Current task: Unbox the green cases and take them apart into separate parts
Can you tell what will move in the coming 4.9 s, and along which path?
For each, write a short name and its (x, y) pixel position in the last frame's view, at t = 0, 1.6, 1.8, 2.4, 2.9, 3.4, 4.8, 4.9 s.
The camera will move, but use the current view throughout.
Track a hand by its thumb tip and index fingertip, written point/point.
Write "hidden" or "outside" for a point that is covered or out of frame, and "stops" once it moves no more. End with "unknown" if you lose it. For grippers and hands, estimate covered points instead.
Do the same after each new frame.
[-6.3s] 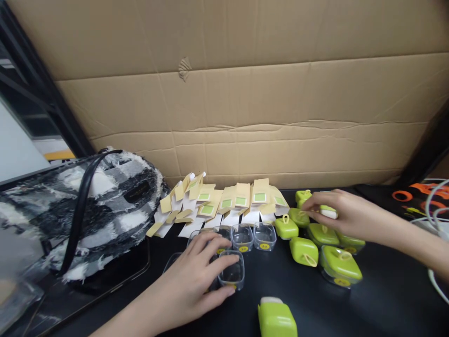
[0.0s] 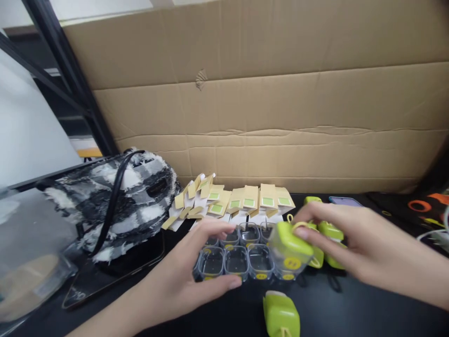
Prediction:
green case shell: hidden hidden (318, 281) (326, 281) (307, 274) (293, 280) (354, 230) (346, 232)
white rounded insert: hidden hidden hidden hidden hidden hidden (321, 295) (322, 283)
yellow loop strap: hidden hidden (331, 275) (334, 264) (313, 251) (311, 277) (352, 227) (345, 230)
left hand: (233, 272)/(235, 227) (189, 240)/(197, 222) (199, 219)/(199, 206) (357, 315)/(325, 284) (334, 320)/(302, 259) (312, 316)/(293, 274) (330, 305)/(328, 286) (328, 296)/(328, 274)

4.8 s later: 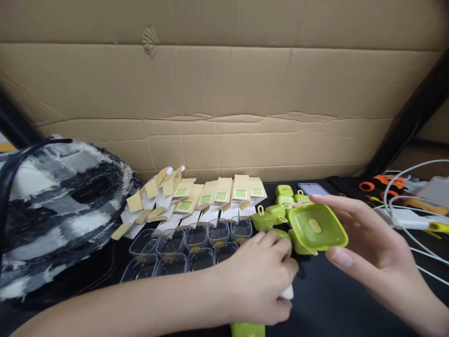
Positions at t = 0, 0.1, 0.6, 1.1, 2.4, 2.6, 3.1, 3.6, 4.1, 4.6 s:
green case shell: (317, 227) (310, 229) (272, 247) (266, 247) (276, 264) (277, 264) (282, 269) (332, 212) (323, 225) (321, 232)
green case shell: (248, 330) (248, 330) (248, 330) (248, 330) (248, 330) (248, 330) (248, 330) (248, 330) (248, 315) (248, 318)
white rounded insert: (286, 291) (287, 280) (277, 277) stops
yellow loop strap: (315, 226) (309, 228) hidden hidden hidden hidden (269, 261) (250, 253) (251, 262) (251, 262)
left hand: (294, 302)/(293, 279) (291, 294)/(293, 268) (268, 249)/(273, 253) (260, 251)/(264, 256) (264, 264)/(263, 272) (265, 266)/(263, 271) (259, 271)/(264, 261) (248, 254)/(251, 248) (217, 314)/(252, 319) (229, 320)/(253, 321)
right hand: (318, 244)/(312, 201) (308, 247)/(305, 202) (279, 260)/(274, 226) (274, 247)/(275, 248) (275, 274)/(264, 239) (275, 276)/(264, 239) (280, 285)/(271, 244) (324, 213)/(326, 200) (324, 227)/(337, 234) (320, 218)/(325, 219)

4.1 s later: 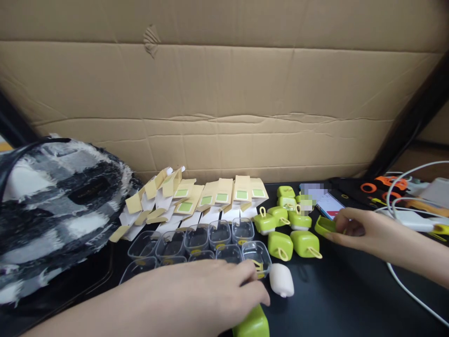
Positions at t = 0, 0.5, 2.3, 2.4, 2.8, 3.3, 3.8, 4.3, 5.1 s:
green case shell: (327, 227) (325, 234) stops
green case shell: (253, 323) (252, 326) (299, 308) (300, 308) (301, 313) (306, 317) (324, 254) (315, 268) (294, 271)
white rounded insert: hidden hidden (285, 320) (286, 321) (289, 330) (283, 326) (271, 310) (270, 303) (265, 305)
yellow loop strap: hidden hidden hidden hidden hidden hidden (323, 251) (314, 264) (291, 267)
left hand: (219, 321)/(256, 327) (231, 328)/(257, 330) outside/(295, 273) outside/(296, 276) unknown
right hand: (328, 230)/(341, 237) (323, 220)/(329, 221) outside/(280, 298) outside/(281, 300) outside/(278, 316) outside/(283, 314) (324, 275)/(312, 227) (314, 290)/(302, 238) (307, 292)/(292, 235)

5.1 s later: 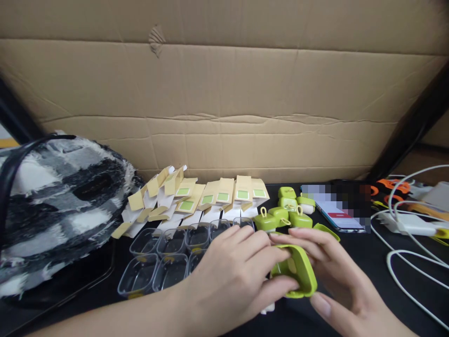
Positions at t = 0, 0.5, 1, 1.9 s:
green case shell: (295, 271) (290, 261) (288, 274) (306, 301)
yellow loop strap: (292, 267) (288, 258) (291, 271) (299, 301)
left hand: (298, 281)/(287, 266) (291, 272)/(282, 258) (294, 277)/(285, 274) (287, 288)/(283, 298)
right hand: (307, 292)/(293, 235) (297, 261)/(295, 265) (291, 274)/(287, 273) (315, 306)/(276, 262)

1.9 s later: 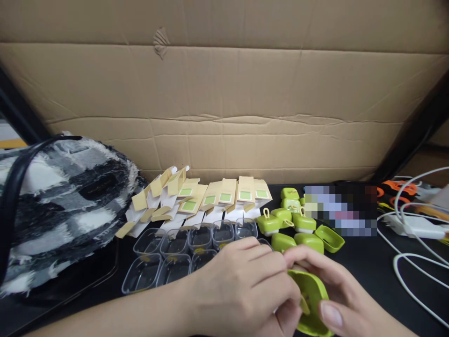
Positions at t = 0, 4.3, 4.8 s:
green case shell: (311, 303) (352, 263) (352, 263)
yellow loop strap: (304, 303) (258, 255) (258, 255)

